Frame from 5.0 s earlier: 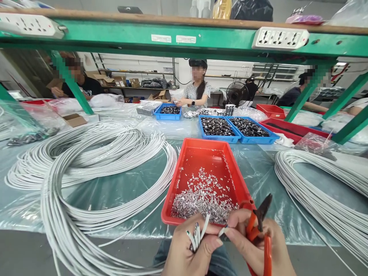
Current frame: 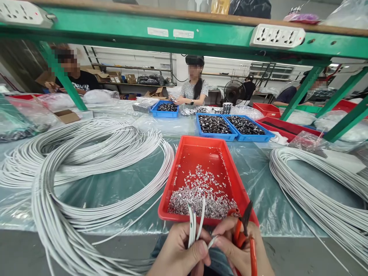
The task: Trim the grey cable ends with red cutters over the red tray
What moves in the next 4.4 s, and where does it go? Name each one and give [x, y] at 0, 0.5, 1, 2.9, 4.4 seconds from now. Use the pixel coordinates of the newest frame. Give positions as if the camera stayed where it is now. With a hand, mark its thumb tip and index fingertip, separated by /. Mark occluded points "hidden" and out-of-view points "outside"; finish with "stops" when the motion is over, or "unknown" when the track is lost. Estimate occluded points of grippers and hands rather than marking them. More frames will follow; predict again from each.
red-handled cutters: [244, 232] [252, 230] [255, 214] [230, 234] [240, 220]
bundle of grey cables: [195, 228] [187, 231] [189, 231] [182, 227] [190, 230]
left hand: [210, 243]/[210, 249] [207, 229]/[207, 235] [200, 235]/[207, 245] [197, 221]/[197, 243] [211, 229]/[215, 245]
right hand: [211, 237]/[215, 236] [214, 232]/[218, 238] [228, 209]/[229, 212] [236, 241]/[223, 219] [213, 222]/[217, 224]

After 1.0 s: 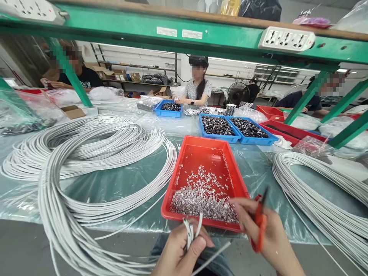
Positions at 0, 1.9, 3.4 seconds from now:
red-handled cutters: [259, 218] [233, 237] [245, 223]
bundle of grey cables: [192, 232] [185, 227] [194, 230]
left hand: [204, 236]/[210, 247] [201, 222]/[200, 244] [215, 230]/[218, 247]
right hand: [232, 211]/[232, 215] [239, 244]/[226, 221] [217, 224]/[221, 225]

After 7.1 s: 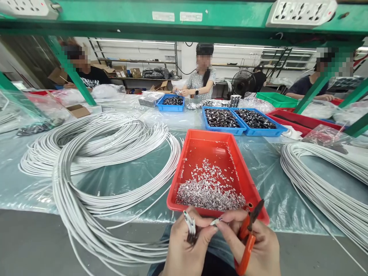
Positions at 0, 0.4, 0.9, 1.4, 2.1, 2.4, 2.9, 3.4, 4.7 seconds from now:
red-handled cutters: [248, 232] [250, 228] [250, 233] [248, 229] [253, 228] [258, 234] [245, 189] [246, 222] [250, 226]
bundle of grey cables: [191, 227] [194, 227] [191, 229] [192, 225] [201, 234] [199, 233] [212, 246] [188, 214] [198, 222]
left hand: [212, 224]/[213, 230] [215, 226]/[215, 232] [213, 225]/[214, 231] [212, 223]/[212, 229] [218, 244]/[221, 256] [222, 240]/[221, 247] [224, 240]/[227, 252] [195, 220]/[204, 215] [216, 234]/[211, 253]
right hand: [218, 222]/[221, 223] [218, 221]/[223, 224] [218, 221]/[222, 224] [218, 222]/[222, 225] [219, 248]/[227, 241] [221, 242]/[231, 243] [242, 193]/[245, 204] [244, 234]/[234, 197] [224, 244]/[215, 218]

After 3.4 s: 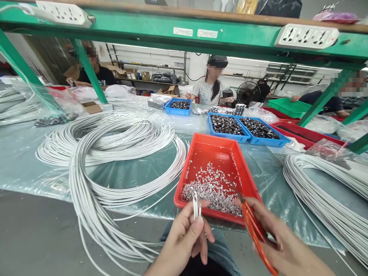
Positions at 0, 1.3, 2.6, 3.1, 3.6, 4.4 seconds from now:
red-handled cutters: [251, 222] [255, 226] [246, 190] [240, 210] [233, 234] [278, 232]
bundle of grey cables: [197, 210] [206, 217] [205, 216] [194, 218] [192, 220] [203, 225]
left hand: [204, 215]/[211, 212] [223, 228]/[218, 246] [214, 217]/[225, 223] [212, 210]/[205, 223] [214, 214]/[209, 225] [218, 227]/[226, 234]
right hand: [248, 233]/[239, 199] [230, 240]/[221, 216] [240, 197]/[242, 180] unknown

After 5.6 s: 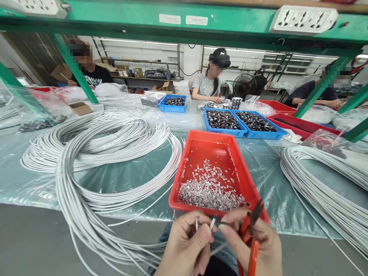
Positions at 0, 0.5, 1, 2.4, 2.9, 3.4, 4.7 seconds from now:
red-handled cutters: [251, 232] [250, 230] [251, 245] hidden hidden hidden [254, 234]
bundle of grey cables: [198, 226] [193, 236] [193, 237] [187, 229] [188, 228] [180, 231] [196, 233]
left hand: [212, 224]/[215, 238] [216, 231]/[216, 246] [215, 230]/[215, 246] [204, 214]/[212, 225] [206, 216]/[214, 229] [193, 225]/[199, 242] [215, 221]/[217, 231]
right hand: [218, 228]/[223, 228] [217, 225]/[222, 230] [221, 229]/[216, 237] unknown

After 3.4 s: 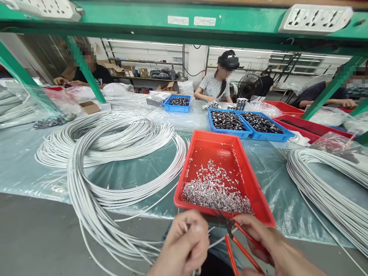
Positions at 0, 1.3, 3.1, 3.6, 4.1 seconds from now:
red-handled cutters: hidden [261, 235] hidden hidden [253, 213]
bundle of grey cables: [187, 228] [202, 231] [198, 227] [199, 227] [196, 224]
left hand: [200, 223]/[205, 240] [220, 220]/[223, 231] [219, 220]/[224, 229] [220, 221]/[225, 228] [211, 222]/[220, 233]

